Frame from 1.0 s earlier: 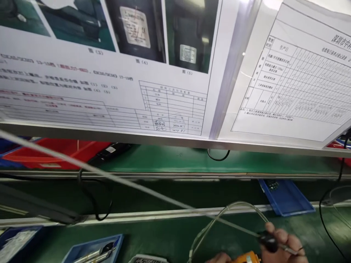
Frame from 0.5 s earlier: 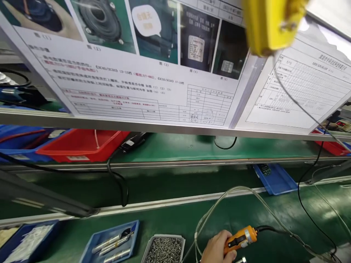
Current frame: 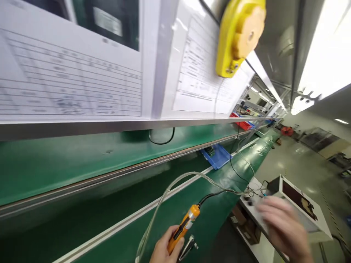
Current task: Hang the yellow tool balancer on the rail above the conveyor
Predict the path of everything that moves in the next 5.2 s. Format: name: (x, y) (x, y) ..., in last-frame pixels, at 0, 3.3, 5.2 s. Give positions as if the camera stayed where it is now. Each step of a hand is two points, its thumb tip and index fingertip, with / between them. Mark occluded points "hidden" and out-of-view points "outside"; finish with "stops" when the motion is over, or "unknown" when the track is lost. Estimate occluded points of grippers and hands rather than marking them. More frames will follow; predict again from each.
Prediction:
yellow tool balancer: (241, 35) (228, 72) (222, 62)
orange electric screwdriver: (184, 228) outside hidden
left hand: (182, 234)/(182, 230) outside/(289, 46) unknown

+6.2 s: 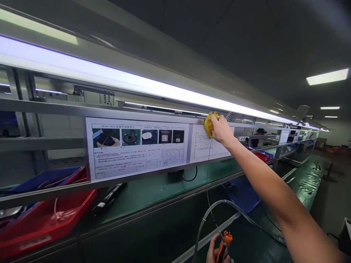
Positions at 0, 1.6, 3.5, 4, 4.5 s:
clear hose and cable bundle: (247, 218) (247, 218) hidden (288, 203) (259, 216)

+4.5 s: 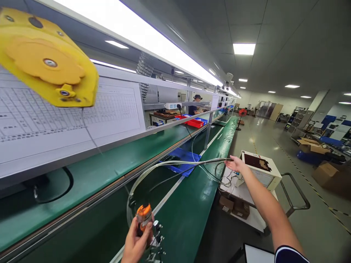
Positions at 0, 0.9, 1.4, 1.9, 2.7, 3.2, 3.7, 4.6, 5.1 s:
clear hose and cable bundle: (195, 182) (185, 184) (185, 184) (185, 184) (185, 184) (185, 184) (185, 184) (193, 186) (208, 172)
white-topped stool with black edge: (259, 255) (259, 255) outside outside (257, 231) (248, 217) (257, 219) (241, 189) (241, 189)

